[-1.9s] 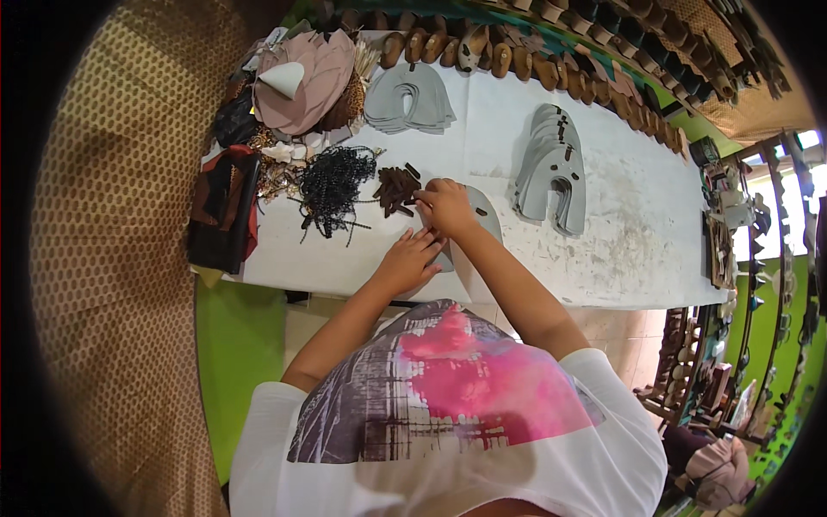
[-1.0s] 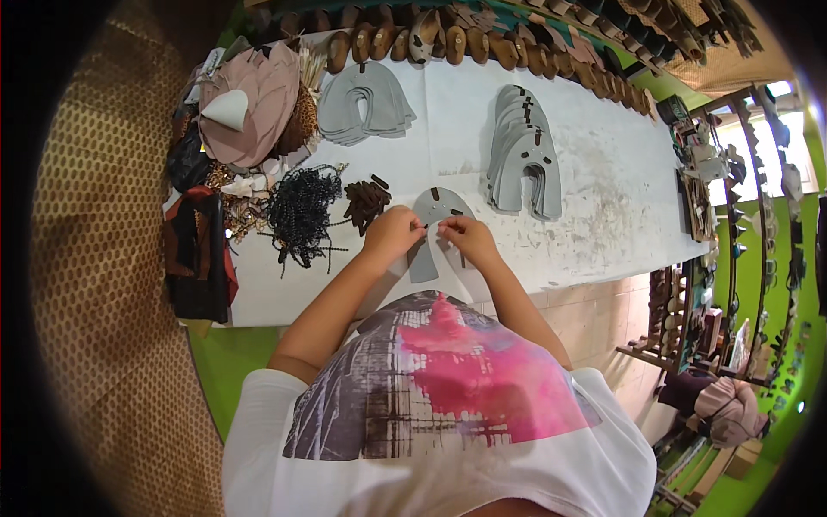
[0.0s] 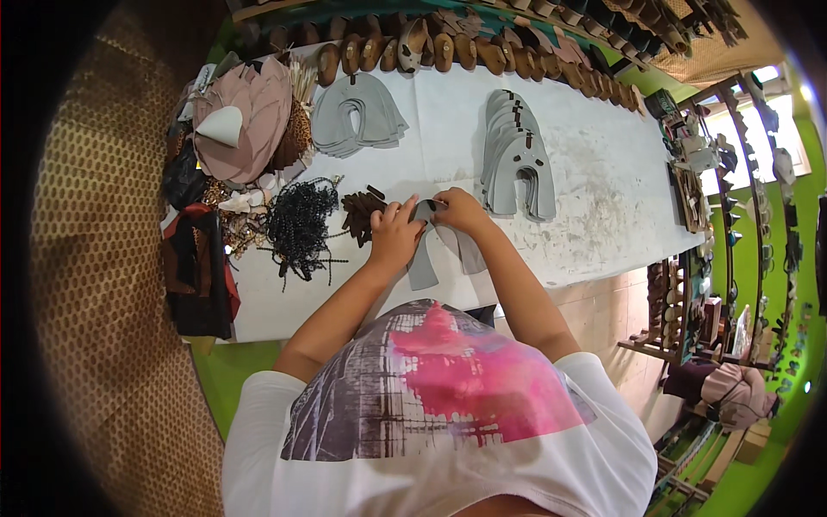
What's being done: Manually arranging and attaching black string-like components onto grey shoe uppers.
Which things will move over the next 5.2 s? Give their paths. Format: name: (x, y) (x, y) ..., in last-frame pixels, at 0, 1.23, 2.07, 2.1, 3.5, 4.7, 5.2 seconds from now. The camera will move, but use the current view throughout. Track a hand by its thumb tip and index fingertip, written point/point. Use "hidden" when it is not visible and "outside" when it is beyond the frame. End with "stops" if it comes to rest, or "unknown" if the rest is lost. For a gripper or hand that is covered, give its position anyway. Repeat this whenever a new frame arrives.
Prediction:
left hand: (420, 232)/(420, 224) (427, 255)/(421, 228) (427, 256)/(417, 223) (426, 256)/(417, 223) (419, 230)/(412, 204) (436, 244)/(424, 207) (434, 243)/(422, 206)
right hand: (432, 220)/(436, 205) (426, 220)/(433, 218) (434, 216)/(435, 214) (435, 215)/(436, 213) (456, 210)/(462, 206) (440, 233)/(449, 207) (439, 231)/(444, 205)

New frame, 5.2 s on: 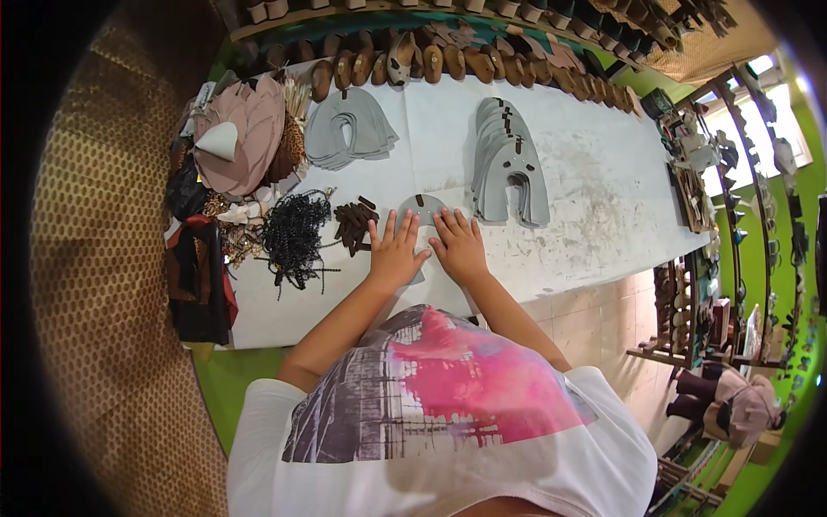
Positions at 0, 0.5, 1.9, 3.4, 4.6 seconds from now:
grey U-shaped shoe upper: (424, 215) (424, 215) (424, 215) (515, 169) (521, 170)
small dark brown strip: hidden hidden (406, 224) (501, 173) hidden
left hand: (429, 253)/(416, 217) (432, 247)/(412, 216) (421, 251)/(401, 224) (499, 181)/(495, 151) (420, 221)/(412, 209)
right hand: (433, 241)/(438, 215) (433, 241)/(434, 215) (437, 248)/(440, 217) (531, 181)/(541, 166) (466, 195)/(477, 162)

